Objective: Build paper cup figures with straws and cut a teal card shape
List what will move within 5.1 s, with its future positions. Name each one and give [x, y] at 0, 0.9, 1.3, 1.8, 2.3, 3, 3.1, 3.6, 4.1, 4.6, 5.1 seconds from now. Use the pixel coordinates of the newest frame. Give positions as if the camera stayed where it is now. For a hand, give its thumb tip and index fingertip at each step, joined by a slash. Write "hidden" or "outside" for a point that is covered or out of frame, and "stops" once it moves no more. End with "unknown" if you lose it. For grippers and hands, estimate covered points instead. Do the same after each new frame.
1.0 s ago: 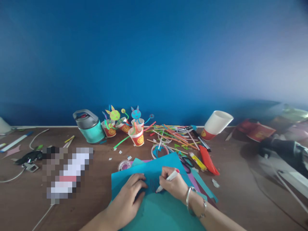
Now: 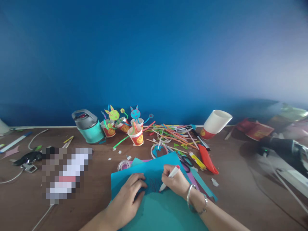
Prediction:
right hand: [163, 177]/[170, 178] [164, 172]/[169, 176] [165, 176]/[170, 177] [165, 176]/[170, 178] [164, 175]/[170, 177] [164, 175]/[170, 177] [164, 176]/[170, 178] [164, 175]/[170, 177] [161, 171]/[167, 176] [158, 173]/[164, 178] [159, 177]/[166, 180]

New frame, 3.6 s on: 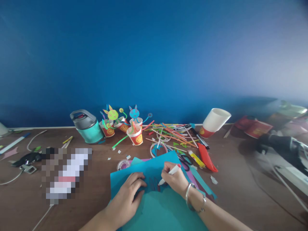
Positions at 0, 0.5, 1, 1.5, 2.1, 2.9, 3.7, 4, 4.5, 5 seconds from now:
white marker with red end: [169, 175] [169, 175] [165, 176] [166, 178] [166, 177] [166, 178] [165, 178] [166, 177] [171, 168] [180, 152]
teal-blue card sheet: [148, 173] [148, 173] [148, 173] [148, 173] [148, 173] [148, 173] [148, 173] [148, 173] [145, 178] [149, 178]
left hand: [141, 189]/[149, 189] [141, 189]/[148, 190] [142, 189]/[148, 189] [142, 190]/[148, 189] [142, 190]/[148, 190] [142, 189]/[149, 189] [142, 190]/[149, 189] [141, 190]/[148, 189] [123, 165]/[124, 158] [124, 164]/[126, 159]
right hand: [163, 173]/[169, 175] [160, 169]/[167, 175] [157, 172]/[164, 177] [158, 175]/[165, 179] [158, 174]/[165, 178] [157, 175]/[165, 179] [156, 174]/[164, 179] [156, 172]/[165, 177] [163, 158]/[169, 168] [177, 146]/[171, 150]

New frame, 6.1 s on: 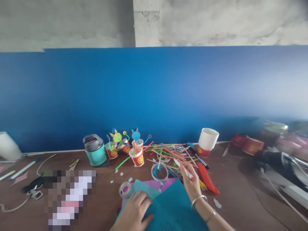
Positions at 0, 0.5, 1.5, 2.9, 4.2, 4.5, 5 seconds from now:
white marker with red end: [184, 169] [184, 172] [153, 149] [152, 182] [149, 175] stops
teal-blue card sheet: [168, 208] [162, 209] [156, 205] [156, 205] [173, 214] [170, 218] [170, 218]
left hand: [150, 215]/[154, 205] [129, 186]/[131, 176] [132, 189]/[137, 180] [141, 190]/[144, 185] outside/[155, 201] [158, 223]/[156, 194] [137, 183]/[143, 180]
right hand: [181, 165]/[179, 166] [181, 168]/[176, 166] [155, 156]/[151, 151] [157, 167]/[153, 183] [189, 185]/[181, 178] [188, 184]/[180, 176] [176, 181]/[174, 178]

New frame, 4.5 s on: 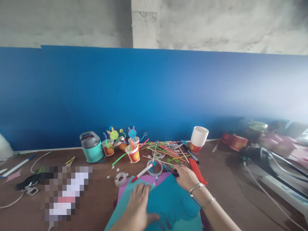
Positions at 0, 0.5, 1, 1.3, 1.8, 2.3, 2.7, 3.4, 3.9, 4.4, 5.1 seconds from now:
white marker with red end: [145, 170] [145, 169] [151, 174] [145, 171] [146, 187] [164, 178] [162, 189] [160, 189] [158, 193] stops
teal-blue card sheet: [166, 202] [166, 202] [156, 206] [149, 209] [113, 209] [111, 209] [111, 204] stops
red marker cap: [135, 179] hidden hidden hidden hidden hidden hidden [136, 190] stops
left hand: [152, 213]/[151, 187] [133, 178]/[139, 175] [147, 183]/[148, 190] [145, 181]/[147, 184] [150, 189]/[154, 183] [141, 190]/[143, 190] [141, 198]/[143, 195] [140, 190]/[142, 190] stops
right hand: [181, 178]/[173, 170] [169, 175]/[168, 172] [168, 213]/[158, 183] [149, 193]/[149, 180] [145, 176]/[138, 180] [157, 173]/[155, 183] [151, 186]/[154, 191] [150, 188]/[156, 192] [150, 193]/[153, 195] [149, 193]/[153, 196] [152, 191]/[155, 195]

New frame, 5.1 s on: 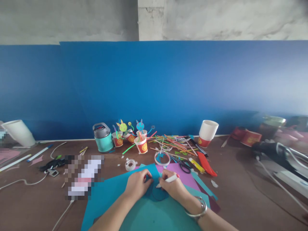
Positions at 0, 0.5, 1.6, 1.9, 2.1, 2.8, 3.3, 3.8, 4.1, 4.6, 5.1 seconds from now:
right hand: [161, 180]/[164, 183] [161, 182]/[164, 184] [158, 182]/[162, 185] [162, 174]/[167, 179] [165, 176]/[169, 180] [163, 178]/[168, 182] [165, 178]/[168, 181] [167, 179]/[170, 181] [166, 180]/[169, 182] [163, 177]/[168, 180] [161, 180]/[165, 182]

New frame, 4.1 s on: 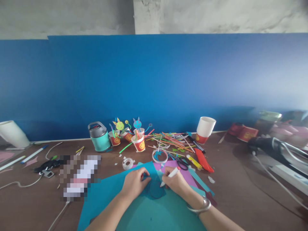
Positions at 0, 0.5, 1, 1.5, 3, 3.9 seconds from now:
right hand: [164, 178]/[167, 179] [160, 175]/[165, 178] [158, 177]/[163, 180] stops

